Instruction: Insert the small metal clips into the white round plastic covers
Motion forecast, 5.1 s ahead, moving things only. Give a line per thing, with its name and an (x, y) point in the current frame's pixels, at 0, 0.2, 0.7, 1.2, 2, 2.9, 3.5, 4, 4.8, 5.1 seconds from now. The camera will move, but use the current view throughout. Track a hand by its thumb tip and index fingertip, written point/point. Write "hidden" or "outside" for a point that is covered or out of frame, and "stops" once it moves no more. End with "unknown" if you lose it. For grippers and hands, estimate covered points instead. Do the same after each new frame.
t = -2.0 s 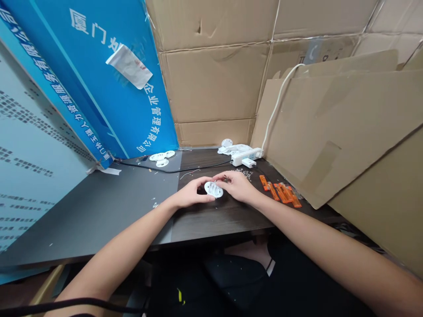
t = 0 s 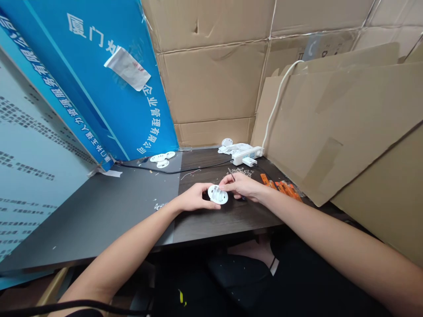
left hand: (221, 209)/(221, 196) (222, 207)/(221, 197) (220, 211)/(219, 201) (219, 200)/(217, 197) (219, 203)/(215, 200) (218, 205)/(214, 201) (217, 204)/(216, 199) stops
right hand: (217, 189)/(221, 189) (217, 188)/(222, 187) (213, 190)/(224, 189) (225, 186)/(217, 189) (224, 191)/(214, 192) (225, 193)/(213, 191) (227, 191)/(212, 191) (227, 191)/(212, 190) (227, 192)/(217, 194) (230, 192)/(214, 190)

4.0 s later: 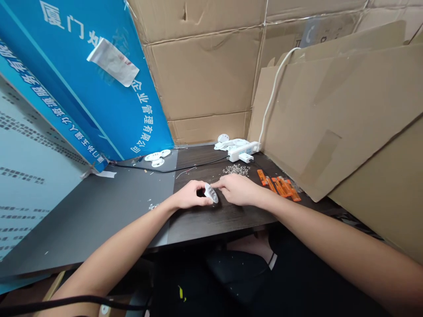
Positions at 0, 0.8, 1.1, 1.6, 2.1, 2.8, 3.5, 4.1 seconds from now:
white round plastic cover: (211, 193) (212, 194) (212, 193) (213, 195) (212, 193) (213, 194) (215, 184) (213, 186)
left hand: (213, 203)/(211, 198) (215, 203)/(212, 199) (215, 203)/(213, 199) (214, 203)/(211, 199) (215, 204)/(214, 199) (215, 204)/(213, 200) (211, 193)/(211, 176) (208, 189)/(212, 185)
right hand: (222, 189)/(207, 189) (222, 191)/(212, 192) (226, 191)/(210, 189) (223, 194)/(212, 193) (229, 191)/(212, 191) (225, 196)/(213, 194) (223, 182)/(222, 183) (221, 188)/(214, 186)

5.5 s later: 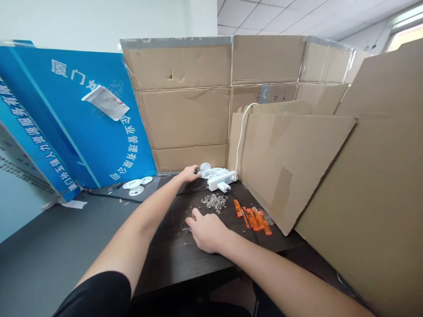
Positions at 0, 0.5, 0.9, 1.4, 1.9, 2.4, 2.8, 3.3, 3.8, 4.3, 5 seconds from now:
white round plastic cover: (199, 172) (186, 175) (183, 222) (183, 225) (183, 227) stops
thin metal screwdriver: (188, 229) hidden hidden hidden hidden hidden (193, 210) stops
small metal clip: hidden hidden hidden hidden (211, 200) (187, 217) (181, 215) (185, 216) (182, 217) (176, 225) hidden
left hand: (200, 175)/(198, 168) (189, 182)/(187, 171) (177, 234)/(186, 210) (182, 239)/(188, 206) (183, 243)/(188, 210) (183, 232)/(186, 216) (178, 213)/(180, 214) (185, 220)/(184, 216) (182, 219)/(180, 214) (174, 227)/(174, 225) (181, 238)/(185, 212)
right hand: (191, 230)/(191, 225) (213, 203)/(212, 195) (209, 207)/(214, 210) (206, 208)/(211, 208) (211, 202)/(213, 204) (188, 218)/(190, 221) (185, 219)/(187, 218) (188, 217)/(187, 217) (189, 220)/(188, 221) (187, 224)/(186, 223) (189, 214)/(188, 216)

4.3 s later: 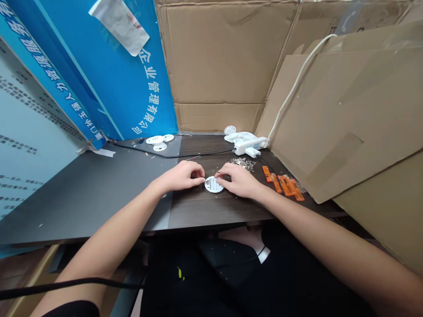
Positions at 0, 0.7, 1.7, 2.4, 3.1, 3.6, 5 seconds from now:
white round plastic cover: (214, 184) (215, 184) (217, 179) (219, 180) (218, 178) (217, 174) (216, 179)
thin metal screwdriver: (223, 170) (223, 169) (226, 168) (232, 166) (235, 166) (235, 164) hidden
left hand: (205, 181)/(203, 179) (213, 190)/(214, 169) (217, 191)/(219, 166) (218, 192)/(221, 172) (215, 186)/(219, 169) (213, 180)/(217, 164) (219, 193)/(220, 179)
right hand: (217, 180)/(215, 179) (219, 172)/(217, 173) (225, 176)/(224, 179) (223, 180)/(228, 179) (223, 176)/(227, 178) (219, 170)/(226, 175) (229, 172)/(220, 173)

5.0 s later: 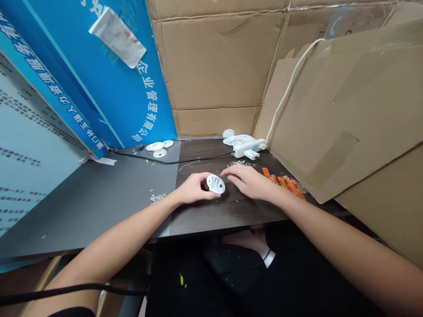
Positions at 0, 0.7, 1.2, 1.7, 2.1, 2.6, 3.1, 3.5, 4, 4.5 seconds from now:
left hand: (220, 198)/(220, 184) (220, 199)/(219, 185) (220, 200)/(219, 187) (220, 199)/(219, 187) (220, 199)/(219, 188) (219, 200)/(219, 187) (219, 200)/(219, 188) (219, 200)/(218, 189) stops
right hand: (229, 176)/(220, 177) (229, 180)/(216, 182) (228, 182)/(217, 185) (228, 182)/(216, 187) (225, 186)/(218, 188) (230, 184)/(219, 186) (231, 184)/(218, 186) (231, 184)/(217, 185) (231, 186)/(217, 187) (230, 187)/(221, 187)

